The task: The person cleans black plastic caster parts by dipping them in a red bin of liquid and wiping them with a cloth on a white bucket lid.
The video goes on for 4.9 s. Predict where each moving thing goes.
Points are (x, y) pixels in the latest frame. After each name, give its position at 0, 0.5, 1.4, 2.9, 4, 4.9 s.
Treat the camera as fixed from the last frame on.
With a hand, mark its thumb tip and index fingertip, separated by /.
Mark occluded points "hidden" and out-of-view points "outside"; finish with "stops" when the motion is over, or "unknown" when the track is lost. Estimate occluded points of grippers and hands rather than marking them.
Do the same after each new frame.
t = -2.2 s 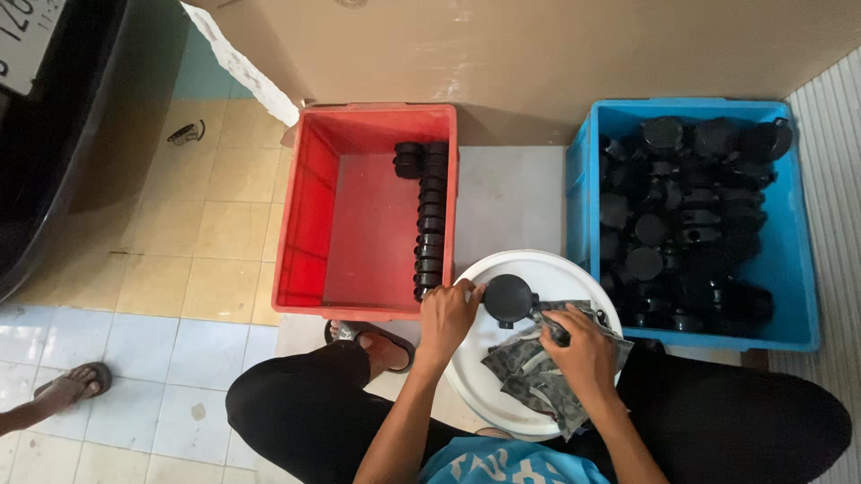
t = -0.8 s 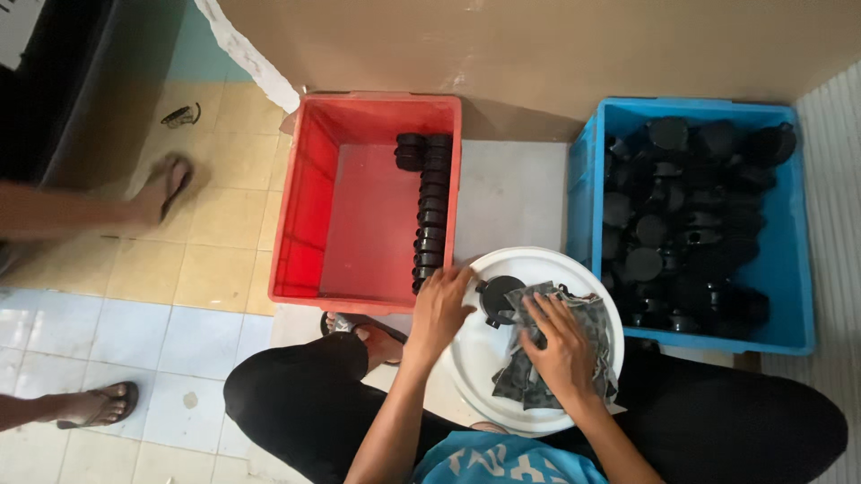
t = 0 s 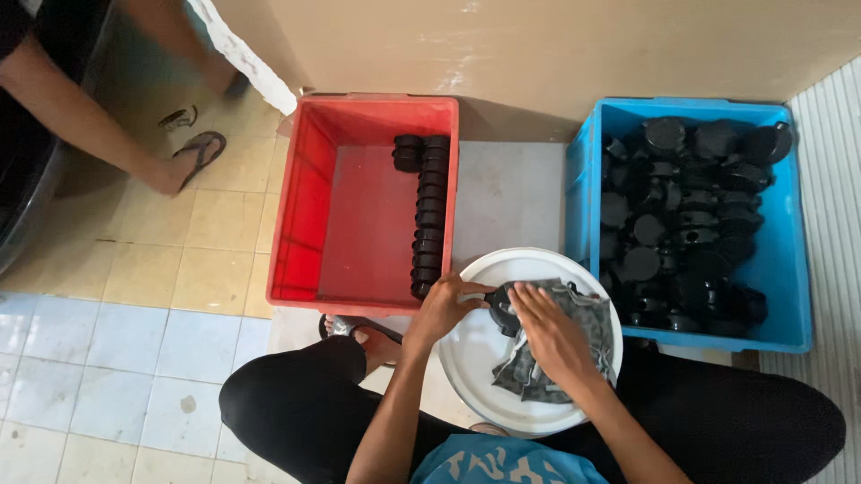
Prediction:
gray camouflage cloth: (554, 343) (552, 345) (565, 361) (559, 350) (557, 362) (553, 363)
right hand: (528, 323)/(509, 293) (532, 329)/(499, 306) (537, 356)/(512, 329) (547, 338)/(529, 306) (527, 352)/(509, 324) (528, 354)/(509, 326)

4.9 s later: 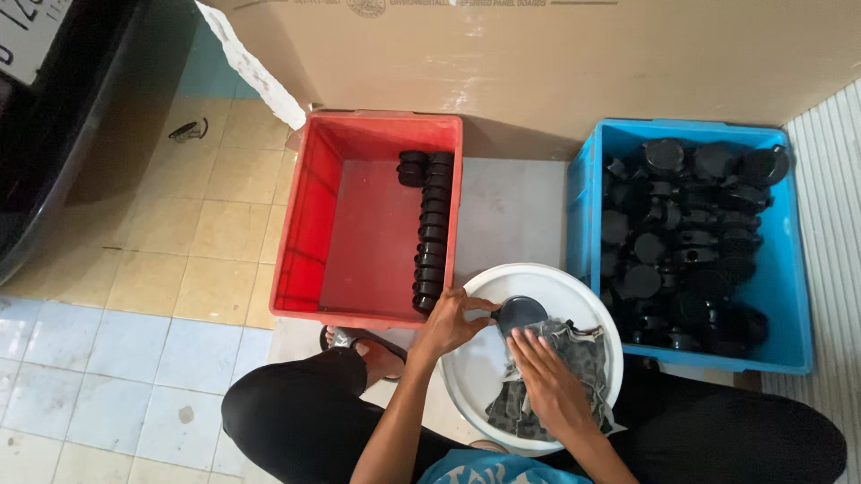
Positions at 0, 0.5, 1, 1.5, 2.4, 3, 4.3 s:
round black plastic caster part: (522, 317) (519, 317) (523, 315) (514, 303) (530, 288) stops
left hand: (494, 321)/(500, 304) (494, 322)/(498, 304) (496, 319)/(499, 301) (488, 303)/(491, 288) (489, 303)/(484, 281) (475, 301)/(490, 302) (478, 290)/(499, 297)
right hand: (527, 369)/(508, 340) (541, 342)/(530, 312) (550, 360)/(540, 331) (520, 383)/(510, 354) (569, 324)/(581, 276) (570, 323)/(585, 273) (573, 302)/(578, 278)

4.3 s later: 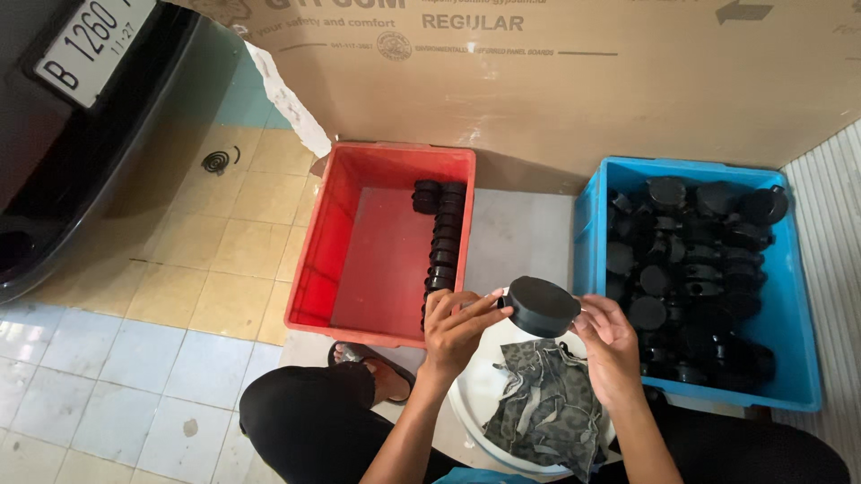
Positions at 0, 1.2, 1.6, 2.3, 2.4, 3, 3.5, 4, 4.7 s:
round black plastic caster part: (542, 307) (534, 304) (507, 295) (522, 328) (522, 327) (524, 329) stops
gray camouflage cloth: (545, 403) (545, 403) (545, 403) (549, 391) (545, 385) (548, 381) (549, 384) (555, 394) (550, 406)
left hand: (488, 301)/(507, 307) (497, 309)/(491, 276) (481, 303)/(468, 275) (494, 328)/(502, 312) (496, 330)/(503, 308) stops
right hand: (579, 321)/(584, 298) (567, 327)/(591, 293) (549, 323)/(563, 304) (546, 362)/(546, 348) (536, 359)/(530, 342) (542, 368)/(517, 335) (545, 373)/(516, 340) (566, 391)/(527, 359) (561, 407)/(517, 368)

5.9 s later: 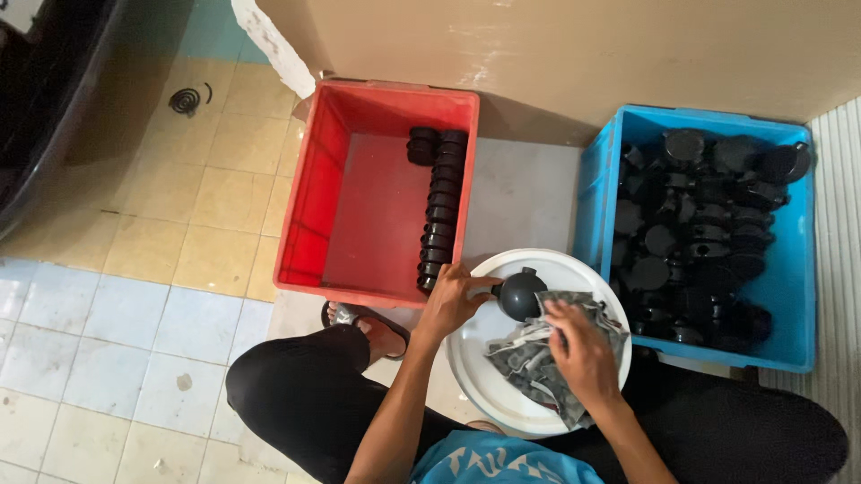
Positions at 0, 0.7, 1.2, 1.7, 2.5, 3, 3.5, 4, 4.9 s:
round black plastic caster part: (522, 296) (524, 293) (507, 260) (476, 246) (400, 202) (405, 174) (413, 167) stops
left hand: (491, 298)/(502, 278) (489, 297)/(499, 278) (470, 270)/(473, 248) (445, 256)/(439, 228) (378, 210)/(371, 205) (389, 174)/(382, 172) (407, 156)/(400, 163) (413, 162)/(398, 156) (421, 167)/(409, 163)
right hand: (553, 331)/(548, 316) (565, 318)/(562, 312) (537, 297)/(547, 255) (506, 260)/(516, 241) (425, 216)/(427, 178) (417, 194)/(425, 171) (421, 191)/(433, 168) (418, 192)/(433, 169) (424, 185)/(425, 168)

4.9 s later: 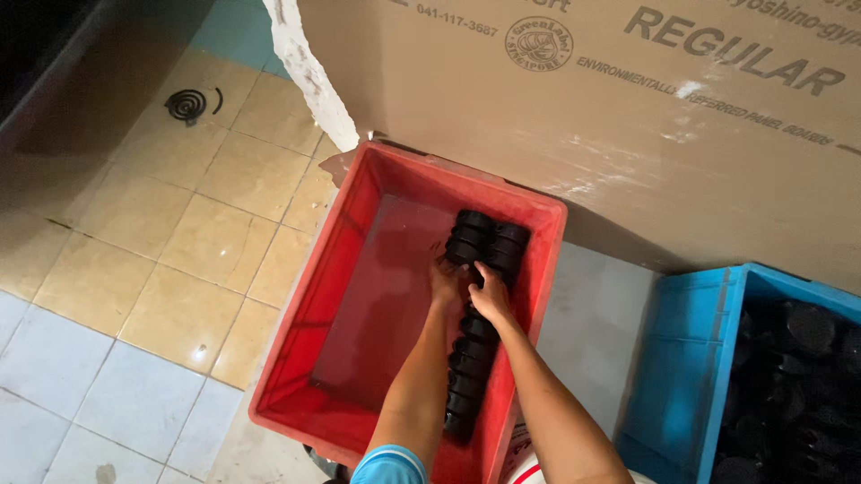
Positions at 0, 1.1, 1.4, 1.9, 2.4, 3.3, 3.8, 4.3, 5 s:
round black plastic caster part: (810, 327) (810, 327) (810, 327) (810, 327) (810, 327) (795, 340) (794, 331) outside outside
left hand: (469, 261)/(454, 251) (480, 275)/(457, 257) (487, 265)/(460, 249) (436, 286)/(410, 267) (715, 373)/(732, 339) (770, 360)/(760, 316) (798, 344)/(778, 298) outside outside
right hand: (469, 286)/(472, 261) (490, 295)/(478, 297) (468, 303)/(456, 303) (523, 322)/(506, 314) (777, 465)/(857, 430) (786, 398)/(838, 371) (784, 365)/(802, 354) outside outside

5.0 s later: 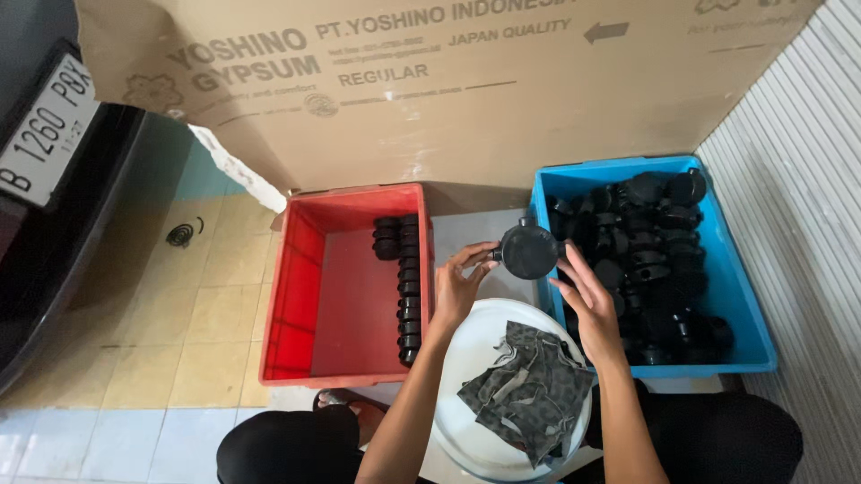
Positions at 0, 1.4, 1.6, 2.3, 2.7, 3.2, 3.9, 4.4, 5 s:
round black plastic caster part: (529, 251) (490, 277) (486, 279) (488, 279) (497, 283) (492, 283) (468, 352) (469, 353) (474, 348)
left hand: (499, 264)/(497, 243) (458, 268)/(464, 279) (453, 268)/(461, 286) (458, 268)/(461, 292) (466, 276)/(458, 305) (462, 275)/(462, 301) (451, 338)/(443, 364) (438, 368)/(448, 337) (446, 342)/(453, 334)
right hand: (560, 285)/(567, 247) (528, 282)/(524, 261) (521, 289)/(520, 268) (525, 290)/(526, 267) (539, 277)/(532, 287) (533, 278)/(524, 299) (505, 358)/(514, 340) (526, 367)/(519, 355) (518, 340)/(507, 328)

